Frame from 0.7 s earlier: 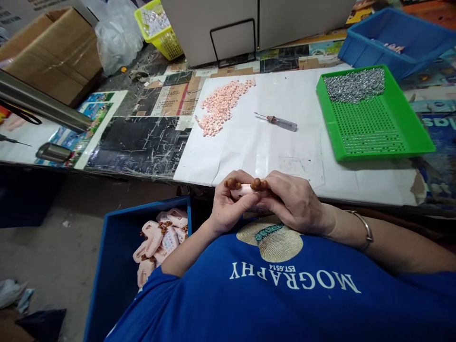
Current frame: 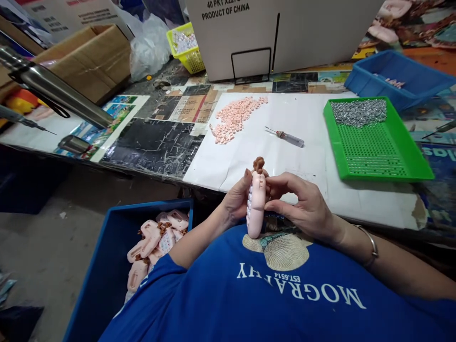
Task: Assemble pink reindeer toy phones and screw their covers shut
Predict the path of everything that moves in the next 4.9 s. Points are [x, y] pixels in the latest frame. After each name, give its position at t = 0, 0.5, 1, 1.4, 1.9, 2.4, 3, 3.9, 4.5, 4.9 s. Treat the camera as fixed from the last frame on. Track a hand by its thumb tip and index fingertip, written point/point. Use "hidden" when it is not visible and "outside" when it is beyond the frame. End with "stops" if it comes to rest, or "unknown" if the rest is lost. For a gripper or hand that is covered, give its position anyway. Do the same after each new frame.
pink reindeer toy phone: [256, 202] [266, 207] [277, 198] [272, 196] [261, 160] [262, 166] [259, 164] stops
clear-handled two-pronged tool: [286, 137] [286, 137] [286, 137] [286, 137] [283, 135] [304, 134] [284, 161] [287, 159] [280, 155] [301, 143]
left hand: [251, 165]/[263, 173] [275, 190]/[294, 197] [280, 210]/[286, 192] [279, 207]/[282, 194] [264, 165]/[263, 158] [270, 179]/[265, 161] [270, 175]/[267, 161] [268, 173]/[265, 159] [266, 171]/[264, 158] [264, 170]/[263, 157]
right hand: [263, 205]/[264, 186] [280, 207]/[277, 183] [288, 203]/[287, 192] [282, 201]/[280, 195] [280, 136]/[278, 126] [294, 131]/[292, 135] [287, 141]/[282, 173] [290, 133]/[283, 169] [286, 129]/[281, 165] [295, 125]/[285, 161]

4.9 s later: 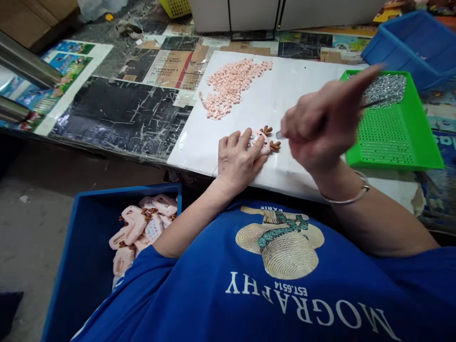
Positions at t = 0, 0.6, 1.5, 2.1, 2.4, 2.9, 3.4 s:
pink reindeer toy phone: [256, 145] [258, 144] [267, 152] [263, 147] [276, 164] [278, 167] [228, 171]
clear-handled two-pronged tool: [329, 119] [307, 122] [292, 125] stops
left hand: [265, 154]/[264, 139] [262, 152]/[259, 140] [269, 157]/[262, 153] [272, 154]/[266, 149] [286, 163]/[278, 161] [286, 175]/[282, 167] [205, 147]/[220, 146]

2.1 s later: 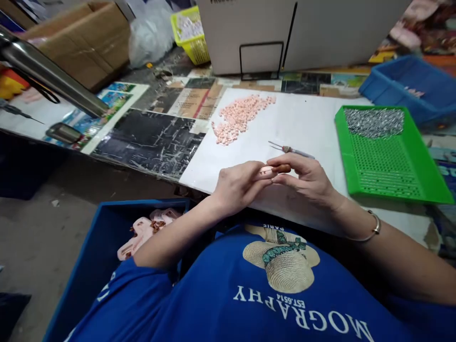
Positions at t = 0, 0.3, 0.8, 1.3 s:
pink reindeer toy phone: [263, 173] [273, 191] [275, 194] [231, 191]
left hand: [271, 180]/[266, 174] [282, 192]/[276, 187] [283, 202]/[280, 193] [212, 169]/[225, 169]
right hand: [271, 176]/[268, 168] [286, 170]/[277, 173] [284, 183]/[283, 184] [272, 189]/[270, 190]

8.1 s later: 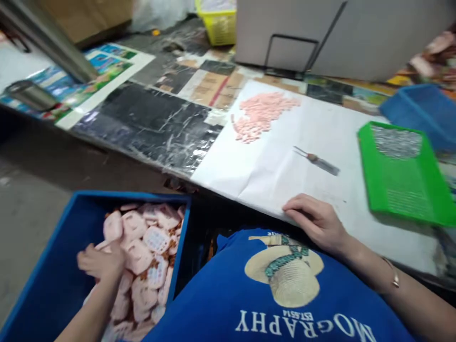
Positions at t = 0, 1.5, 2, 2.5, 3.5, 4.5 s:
pile of small pink plastic pieces: [261, 113] [261, 113] [258, 116] [259, 121] [267, 127] [272, 124]
small blue plastic bin: [424, 114] [424, 114] [444, 117] [421, 107] [371, 86] [371, 86]
right hand: [289, 211]/[285, 215] [352, 119]/[359, 103] [405, 66]/[408, 88] unknown

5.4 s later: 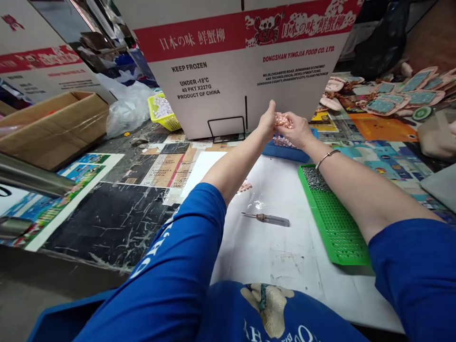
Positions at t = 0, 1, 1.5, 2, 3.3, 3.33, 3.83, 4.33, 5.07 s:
pile of small pink plastic pieces: [283, 121] [286, 138] stops
pinch of small pink plastic pieces: [244, 186] [244, 186] [215, 206] [209, 192] [242, 187] [242, 186] [267, 135] hidden hidden
green tray of screws: [335, 214] [335, 214] [335, 214] [335, 214] [335, 214] [335, 214] [335, 214] [335, 214] [336, 201]
right hand: [273, 126]/[277, 121] [210, 193]/[204, 182] [213, 213]/[201, 188] [203, 192]/[206, 188] [238, 191]/[240, 187] [239, 191]/[241, 187] [263, 140]/[266, 139] [264, 197]/[261, 194] [384, 215]/[373, 209]

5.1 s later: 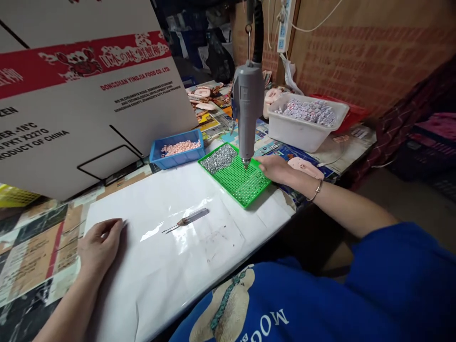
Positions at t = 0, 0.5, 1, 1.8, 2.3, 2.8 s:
green tray of screws: [235, 174] [243, 159] [251, 144] stops
pink reindeer toy phone shell: [306, 168] [306, 168] [295, 163] [325, 159] [286, 207] [210, 226]
left hand: [124, 220]/[123, 225] [124, 221]/[121, 225] [126, 219]/[123, 223] [123, 223]/[123, 226] [134, 219]/[127, 220] [220, 216]/[216, 203]

